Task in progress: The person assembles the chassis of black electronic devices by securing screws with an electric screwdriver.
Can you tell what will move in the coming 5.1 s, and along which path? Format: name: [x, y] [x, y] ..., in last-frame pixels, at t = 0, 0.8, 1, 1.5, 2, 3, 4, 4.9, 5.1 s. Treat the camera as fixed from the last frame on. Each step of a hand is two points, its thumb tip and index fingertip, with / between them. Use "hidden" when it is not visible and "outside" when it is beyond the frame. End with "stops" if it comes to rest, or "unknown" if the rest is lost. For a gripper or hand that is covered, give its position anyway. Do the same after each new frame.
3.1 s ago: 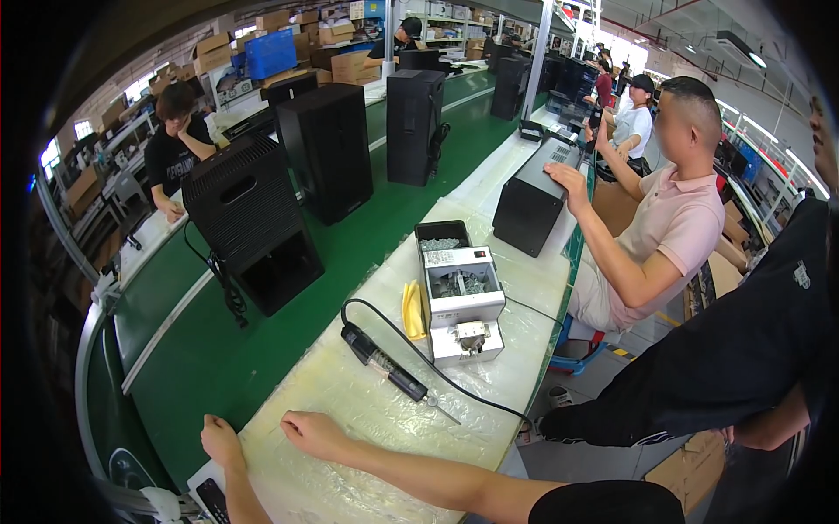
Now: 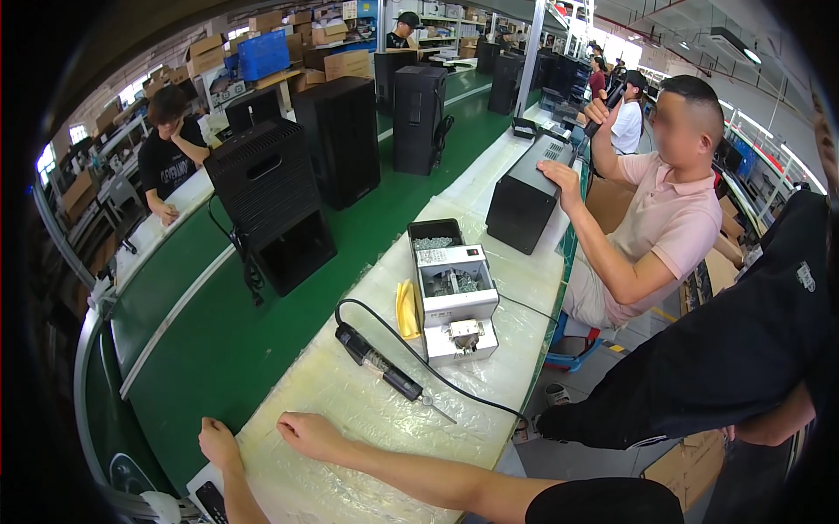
left hand: [212, 423]/[214, 426] [212, 423]/[214, 427] [212, 423]/[214, 426] [210, 423]/[212, 424] [195, 424]/[195, 423] [219, 485]/[215, 485] [219, 471]/[206, 467] [223, 407]/[210, 396] [217, 407]/[208, 398]

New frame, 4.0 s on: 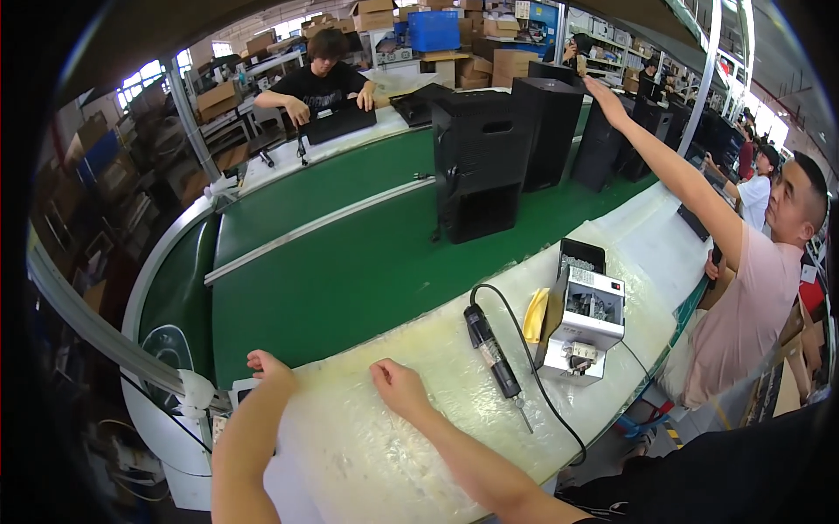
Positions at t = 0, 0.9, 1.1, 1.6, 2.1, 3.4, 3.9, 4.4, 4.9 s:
left hand: [269, 384]/[258, 375] [310, 333]/[302, 318] [304, 330]/[298, 319] [295, 331]/[295, 329] [297, 334]/[299, 332] stops

